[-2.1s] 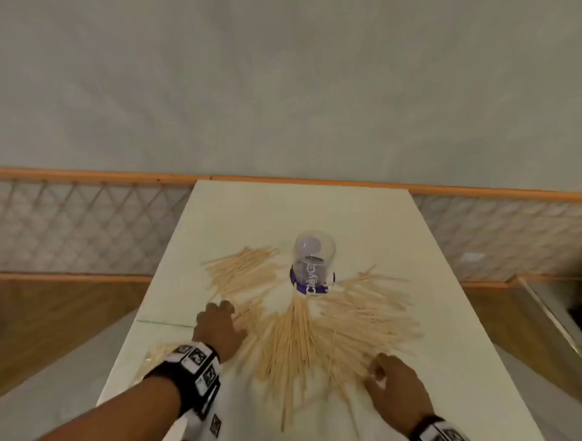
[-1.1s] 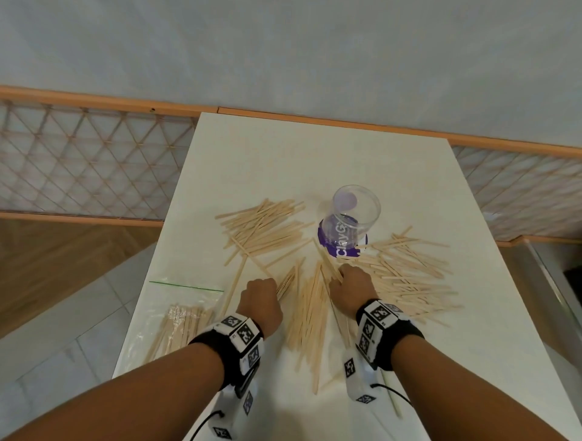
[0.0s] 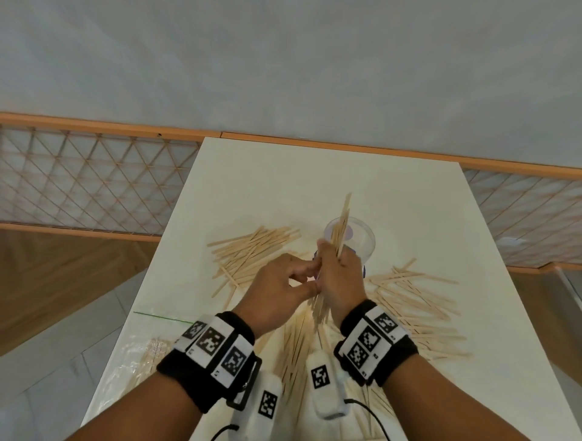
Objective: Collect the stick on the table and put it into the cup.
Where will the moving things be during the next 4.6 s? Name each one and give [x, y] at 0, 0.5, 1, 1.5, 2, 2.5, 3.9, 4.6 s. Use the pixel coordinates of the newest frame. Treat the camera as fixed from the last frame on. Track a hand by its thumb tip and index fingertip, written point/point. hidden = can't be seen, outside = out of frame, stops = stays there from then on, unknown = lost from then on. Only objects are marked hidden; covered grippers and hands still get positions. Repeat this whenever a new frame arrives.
bunch of wooden sticks: [334, 255] [392, 172] [337, 251] [345, 252] [345, 252] [345, 252] hidden hidden
bunch of wooden sticks: [296, 350] [296, 350] [296, 350] [296, 350] [322, 347] [310, 321] [359, 244] [343, 258]
left hand: [323, 282]/[331, 270] [310, 355]/[281, 311] [291, 324]/[284, 308] [296, 370]/[282, 341] [301, 363]/[290, 353] [300, 306]/[274, 293] [357, 334]/[353, 316] [348, 317]/[348, 310]
right hand: [323, 239]/[322, 261] [380, 144]/[378, 164] [348, 188]/[350, 220] [371, 333]/[384, 324] [319, 364]/[357, 336] [322, 339]/[326, 330] [324, 235]/[331, 245] [310, 246]/[319, 266]

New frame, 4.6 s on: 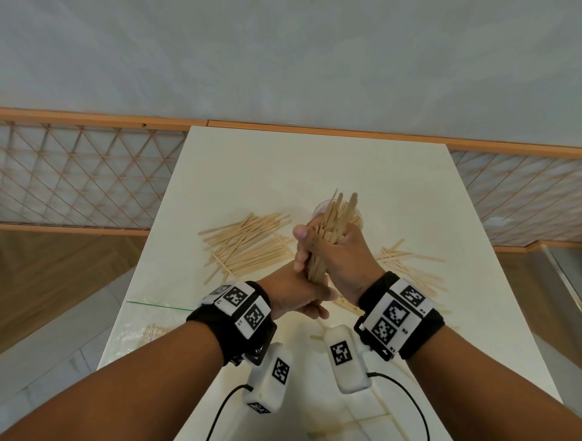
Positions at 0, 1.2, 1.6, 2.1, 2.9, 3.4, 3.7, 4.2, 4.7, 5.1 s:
bunch of wooden sticks: [247, 244] [283, 258] [287, 286] [286, 280] [276, 284] [271, 284] [267, 284] [271, 285] [306, 238] [340, 211]
left hand: [337, 295]/[338, 288] [279, 282]/[269, 269] [259, 366]/[250, 333] [262, 296]/[265, 269] [271, 261]/[247, 247] [275, 283]/[264, 268] [277, 288]/[267, 268] [280, 292]/[248, 245] [291, 292]/[286, 248] [347, 292]/[338, 279]
right hand: [296, 226]/[307, 245] [333, 193]/[329, 190] [304, 297]/[315, 283] [267, 311]/[304, 283] [283, 298]/[287, 290] [279, 295]/[282, 280] [278, 290]/[281, 281] [281, 293]/[281, 289] [274, 232]/[302, 248] [324, 175]/[315, 196]

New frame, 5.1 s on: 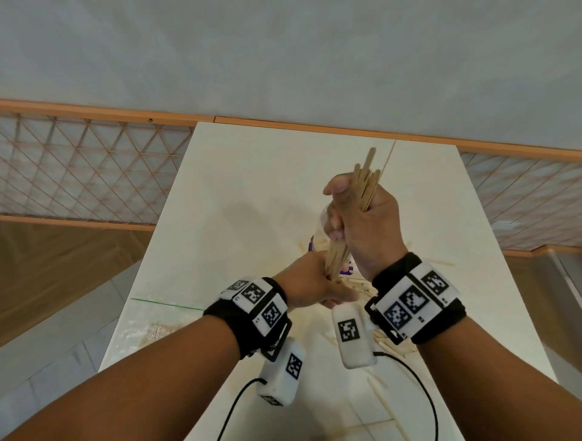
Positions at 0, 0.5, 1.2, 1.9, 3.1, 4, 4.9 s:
bunch of wooden sticks: [353, 214] [355, 225] [343, 229] [344, 234] hidden hidden hidden
bunch of wooden sticks: [387, 332] [387, 332] [387, 332] [387, 332] [387, 332] [353, 323] [330, 310]
left hand: [356, 295]/[347, 282] [350, 292]/[337, 285] [322, 332]/[328, 275] [300, 336]/[305, 301] [330, 400]/[338, 376] [330, 340]/[335, 283] [336, 327]/[316, 285]
right hand: [338, 177]/[327, 197] [336, 197]/[328, 218] [361, 172]/[360, 173] [363, 204]/[369, 187] [356, 378]/[351, 356] [359, 312]/[365, 296] [346, 321]/[344, 314]

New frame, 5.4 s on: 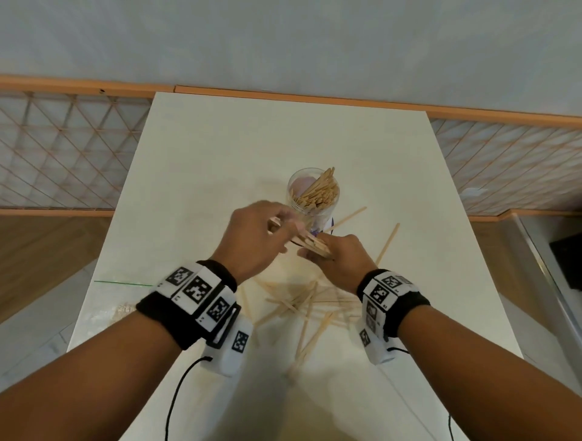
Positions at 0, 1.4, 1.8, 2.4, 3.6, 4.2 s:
bunch of wooden sticks: [307, 239] [317, 202] [343, 148] [310, 195] stops
bunch of wooden sticks: [305, 314] [305, 314] [305, 314] [305, 314] [331, 305] [317, 303]
left hand: [298, 217]/[298, 216] [325, 270]/[320, 257] [309, 348]/[294, 273] [277, 293]/[240, 251] [313, 354]/[287, 295] [280, 316]/[289, 295]
right hand: [301, 250]/[309, 251] [295, 161]/[302, 210] [323, 100]/[326, 140] [321, 132]/[310, 138] [341, 307]/[352, 274] [332, 309]/[322, 305]

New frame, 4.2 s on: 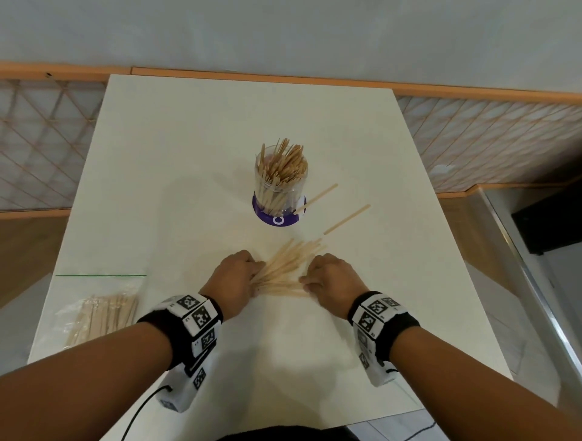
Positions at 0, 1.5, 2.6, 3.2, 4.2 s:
bunch of wooden sticks: [285, 270] [300, 286] [272, 294] [280, 281] [283, 283]
left hand: [256, 294]/[265, 274] [282, 289]/[288, 273] [249, 329]/[227, 268] [272, 308]/[263, 272] [276, 284]/[275, 280]
right hand: [308, 283]/[298, 281] [300, 246]/[310, 226] [290, 291]/[295, 238] [304, 289]/[297, 272] [296, 288]/[294, 280]

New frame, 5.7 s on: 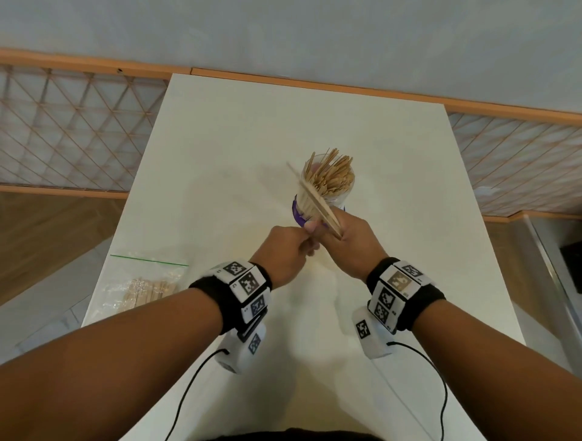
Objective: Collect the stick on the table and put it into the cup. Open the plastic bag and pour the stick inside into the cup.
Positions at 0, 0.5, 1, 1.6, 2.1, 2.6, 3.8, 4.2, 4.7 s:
bunch of wooden sticks: [320, 206] [368, 178] hidden hidden hidden [327, 169] hidden hidden hidden
clear zip bag of sticks: [141, 291] [141, 291] [141, 291] [141, 291] [141, 291] [141, 291] [141, 291] [145, 309] [143, 320]
left hand: [311, 236]/[318, 250] [327, 223]/[329, 215] unknown
right hand: [306, 223]/[311, 234] [352, 154]/[351, 193] unknown

